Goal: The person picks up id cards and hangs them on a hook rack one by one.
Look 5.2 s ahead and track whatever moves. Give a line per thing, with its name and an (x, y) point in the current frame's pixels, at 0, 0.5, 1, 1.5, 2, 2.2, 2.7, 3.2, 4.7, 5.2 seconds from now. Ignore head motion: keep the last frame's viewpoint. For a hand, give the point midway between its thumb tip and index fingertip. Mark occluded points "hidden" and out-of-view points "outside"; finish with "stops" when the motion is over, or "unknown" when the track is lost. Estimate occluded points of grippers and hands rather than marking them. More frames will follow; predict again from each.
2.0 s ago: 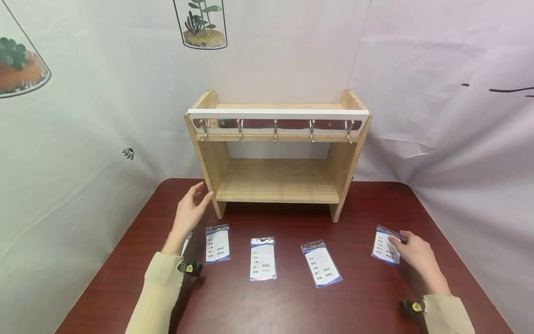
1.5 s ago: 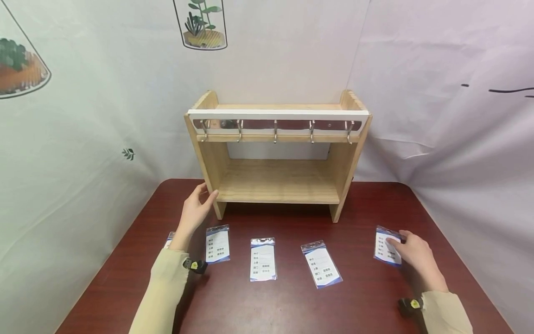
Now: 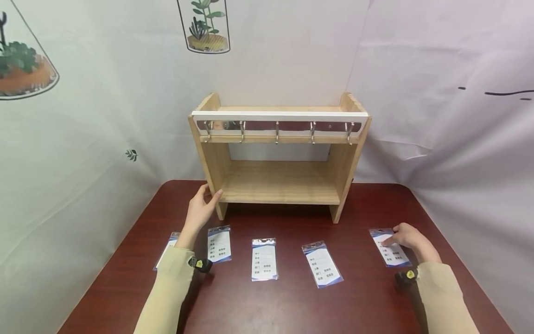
white and blue ID card in clear sleeve: (390, 248) (389, 249) (388, 249) (387, 249) (388, 248) (387, 247) (384, 246) (382, 243) (375, 220) (376, 205)
right hand: (389, 242) (387, 244) (389, 243) (390, 242) (390, 239) (391, 237) (388, 232) (383, 230) (374, 203) (374, 189)

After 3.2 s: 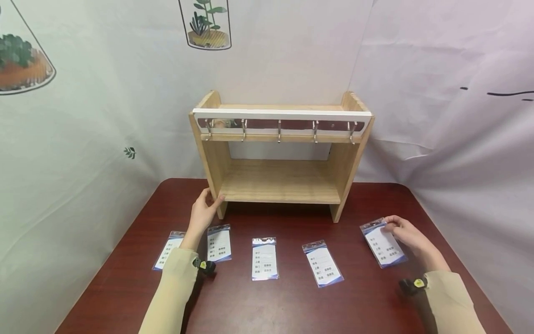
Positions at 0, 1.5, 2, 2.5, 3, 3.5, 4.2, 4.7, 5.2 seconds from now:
white and blue ID card in clear sleeve: (383, 242) (376, 219) (377, 205) (376, 195) (370, 188) (355, 177) (354, 170) (349, 168) (349, 168)
right hand: (384, 229) (376, 202) (376, 189) (374, 178) (371, 170) (359, 158) (356, 148) (351, 147) (350, 146)

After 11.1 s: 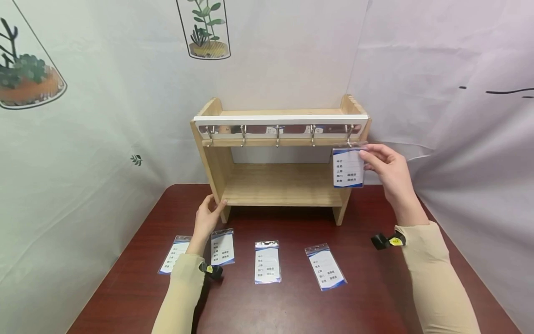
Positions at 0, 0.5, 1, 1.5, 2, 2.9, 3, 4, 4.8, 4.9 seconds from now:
right hand: (361, 150) (366, 151) (368, 162) (356, 184) (341, 205) (326, 234) (325, 237) (322, 249) stops

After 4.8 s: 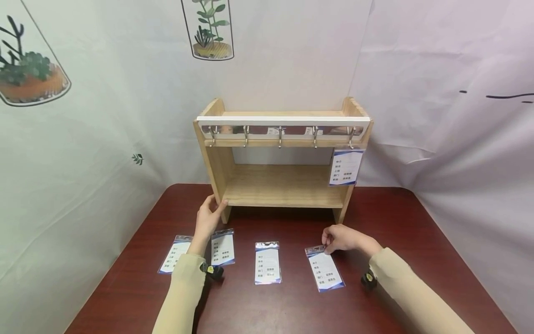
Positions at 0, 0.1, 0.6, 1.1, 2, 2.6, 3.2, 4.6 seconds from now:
white and blue ID card in clear sleeve: (325, 268) (325, 268) (324, 268) (325, 267) (326, 270) (326, 270) (327, 269) (316, 252)
right hand: (324, 253) (324, 253) (323, 252) (324, 250) (325, 253) (325, 257) (326, 259) (322, 241)

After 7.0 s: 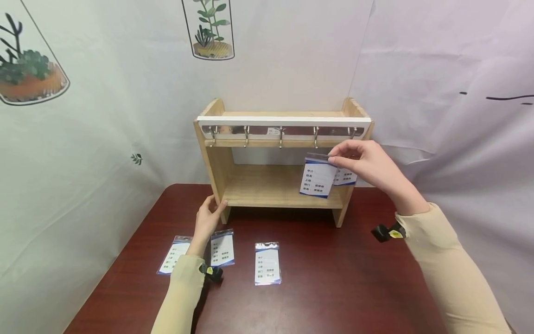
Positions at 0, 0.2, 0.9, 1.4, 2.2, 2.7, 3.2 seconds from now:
right hand: (329, 159) (326, 157) (321, 156) (320, 154) (322, 148) stops

